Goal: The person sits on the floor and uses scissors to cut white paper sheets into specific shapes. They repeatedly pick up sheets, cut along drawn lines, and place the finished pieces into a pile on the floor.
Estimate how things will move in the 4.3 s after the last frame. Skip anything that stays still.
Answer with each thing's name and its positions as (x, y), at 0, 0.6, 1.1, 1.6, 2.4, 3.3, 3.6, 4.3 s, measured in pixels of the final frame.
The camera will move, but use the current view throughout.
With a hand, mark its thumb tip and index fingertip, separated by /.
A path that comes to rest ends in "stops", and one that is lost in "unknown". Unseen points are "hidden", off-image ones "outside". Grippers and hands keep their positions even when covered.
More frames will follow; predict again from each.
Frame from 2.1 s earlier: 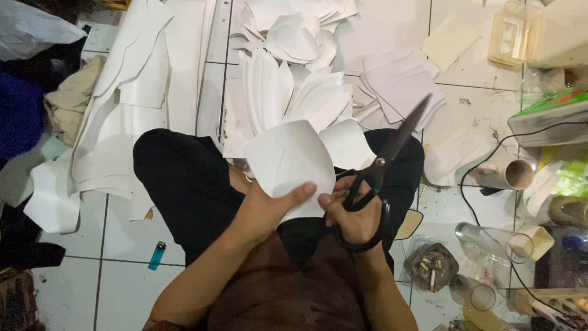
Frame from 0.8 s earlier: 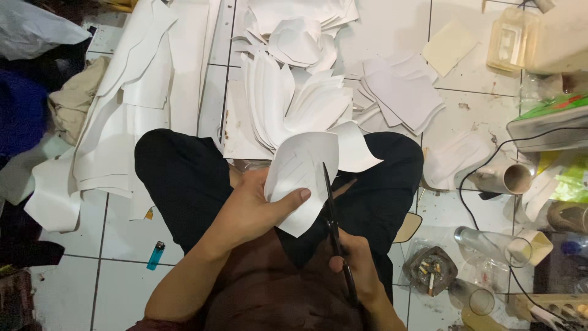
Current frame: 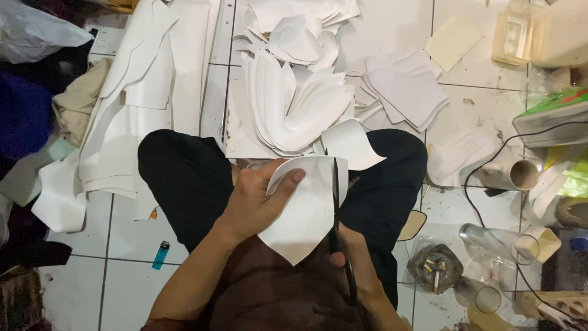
large black scissors: (337, 228) (335, 228) (332, 235) (325, 215) (328, 220) stops
white paper piece with drawn lines: (304, 208) (290, 217) (270, 213) (269, 167) (269, 181) (268, 167) (268, 162) (281, 171)
left hand: (299, 180)/(289, 195) (303, 187)/(284, 202) (297, 191)/(280, 199) (306, 190)/(307, 176) (313, 190)/(316, 175) (308, 187)/(309, 177) (305, 187)/(305, 182) (308, 198)/(306, 184)
right hand: (317, 245)/(311, 215) (344, 268)/(311, 246) (324, 266)/(330, 270) (331, 254)/(316, 261) (331, 257)/(321, 261) (332, 266)/(326, 266) (312, 254)/(301, 257) (321, 246)/(319, 259)

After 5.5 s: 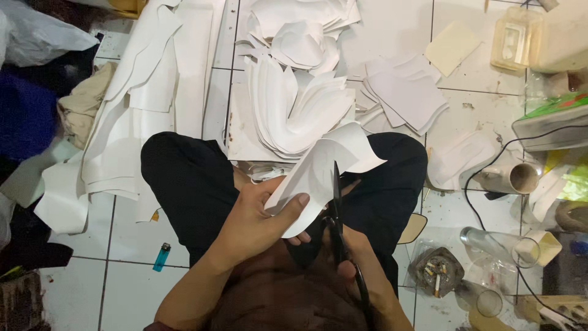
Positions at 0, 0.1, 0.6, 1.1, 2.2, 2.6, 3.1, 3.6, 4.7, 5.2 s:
white paper piece with drawn lines: (308, 184) (308, 184) (310, 191) (311, 189) (316, 200) (311, 205) (301, 179) (284, 180) (273, 172) (287, 180)
left hand: (309, 200)/(312, 206) (309, 201)/(311, 209) (311, 209)/(310, 215) (315, 208)/(314, 213) (299, 193)/(295, 212) (299, 193)/(284, 214) (239, 171)/(293, 154) (306, 189)/(298, 171) (295, 182)/(288, 162) (305, 189)/(298, 179)
right hand: (349, 266)/(323, 254) (342, 259)/(321, 253) (329, 248)/(321, 252) (349, 271)/(338, 272) (341, 257)/(334, 257) (346, 240)/(330, 239) (353, 259)/(319, 266) (340, 264)/(307, 246) (324, 258)/(330, 267) (342, 260)/(323, 258)

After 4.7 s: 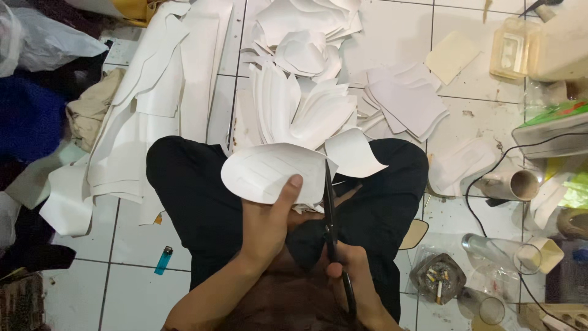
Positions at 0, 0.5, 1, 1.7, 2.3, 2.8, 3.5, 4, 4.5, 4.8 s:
large black scissors: (331, 227) (334, 224) (332, 233) (334, 233) (338, 230) (354, 214) (409, 189) (403, 192) (409, 193) (419, 196)
white paper piece with drawn lines: (277, 174) (291, 182) (291, 174) (290, 177) (309, 189) (308, 192) (331, 180) (309, 112) (296, 39) (296, 39)
left hand: (299, 184)/(292, 165) (308, 191)/(302, 181) (302, 183)/(297, 189) (305, 183)/(303, 186) (321, 192)/(320, 197) (309, 204)/(307, 182) (326, 195)/(326, 182) (298, 121)/(288, 115) (344, 153)/(340, 137) (338, 136)/(330, 135)
right hand: (326, 262)/(331, 270) (344, 261)/(325, 260) (338, 270)/(323, 273) (337, 266)/(329, 276) (336, 263)/(335, 274) (344, 240)/(334, 244) (343, 195)/(368, 202) (386, 208)/(398, 207) (387, 204)/(406, 210) (404, 208)/(403, 215)

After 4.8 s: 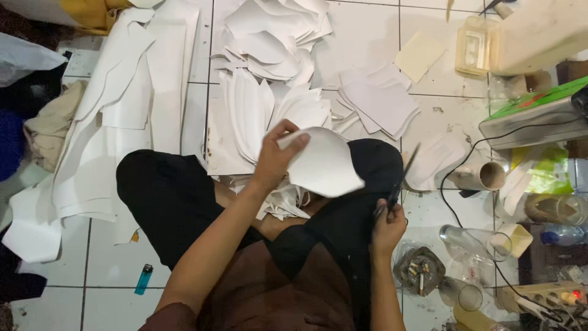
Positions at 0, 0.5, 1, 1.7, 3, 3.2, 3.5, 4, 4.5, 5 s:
large black scissors: (396, 193) (367, 177) (335, 220) (326, 240) (324, 243) (327, 241) (327, 245) (327, 243) (327, 235) (319, 242)
white paper piece with drawn lines: (323, 163) (300, 196) (264, 185) (281, 201) (278, 228) (284, 235) (287, 237) (282, 238) (290, 243) (257, 234)
left hand: (312, 143)/(305, 142) (291, 183)/(266, 164) (271, 202)/(260, 157) (279, 217)/(273, 174) (289, 219)/(292, 165) (292, 226)/(300, 174) (295, 227)/(301, 175) (289, 202)/(269, 145) (290, 194)/(292, 193) (286, 189)/(284, 195)
right hand: (383, 206)/(382, 213) (320, 200)/(344, 197) (337, 248)/(316, 235) (344, 291)/(312, 263) (342, 287)/(309, 272) (324, 248)/(319, 238) (314, 266)/(304, 243) (324, 276)/(312, 266) (315, 242)/(307, 236) (325, 284)/(314, 280)

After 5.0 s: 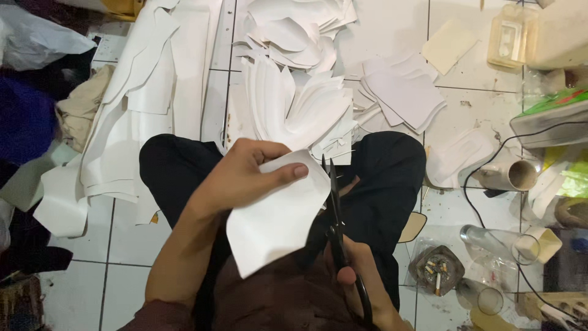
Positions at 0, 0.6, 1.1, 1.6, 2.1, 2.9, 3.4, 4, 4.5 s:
large black scissors: (336, 230) (343, 220) (330, 217) (333, 223) (335, 224) (336, 228) (335, 229) (335, 236) (340, 231)
white paper piece with drawn lines: (277, 211) (297, 173) (287, 188) (277, 186) (276, 179) (285, 174) (291, 172) (297, 171) (312, 186)
left hand: (306, 173)/(303, 180) (329, 218)/(331, 215) (322, 184)/(325, 212) (321, 186)/(320, 215) (320, 187)/(312, 225) (308, 184)/(292, 166) (301, 185)/(292, 183) (303, 186)/(293, 195) (318, 198)/(301, 212)
right hand: (342, 271)/(329, 268) (351, 257)/(318, 259) (328, 254)/(299, 210) (326, 257)/(327, 262) (319, 256)/(328, 269) (329, 251)/(324, 261) (333, 264)/(326, 263) (323, 265)/(320, 265) (354, 273)/(325, 272)

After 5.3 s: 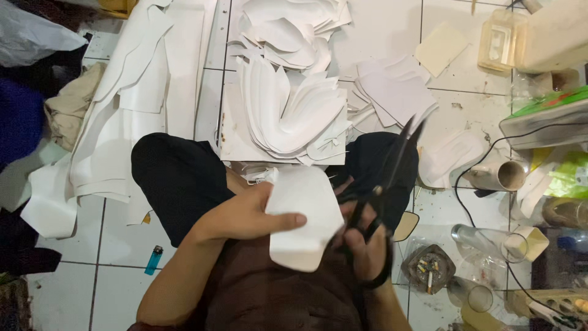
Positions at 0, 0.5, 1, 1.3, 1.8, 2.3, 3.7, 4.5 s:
large black scissors: (379, 195) (387, 169) (331, 215) (332, 215) (331, 213) (335, 215) (341, 219) (327, 210)
white paper piece with drawn lines: (302, 216) (310, 193) (289, 159) (293, 165) (291, 165) (300, 181) (286, 171) (283, 159)
left hand: (304, 220)/(310, 212) (316, 212)/(316, 180) (298, 186)/(293, 143) (300, 193)/(295, 150) (299, 192)/(295, 150) (305, 208)/(309, 162) (254, 159)/(267, 115) (319, 187)/(305, 164)
right hand: (347, 237)/(335, 224) (333, 202)/(345, 195) (335, 258)/(307, 226) (330, 254)/(312, 219) (324, 245)/(325, 253) (339, 254)/(322, 247) (334, 250)/(342, 259) (325, 247)/(307, 239)

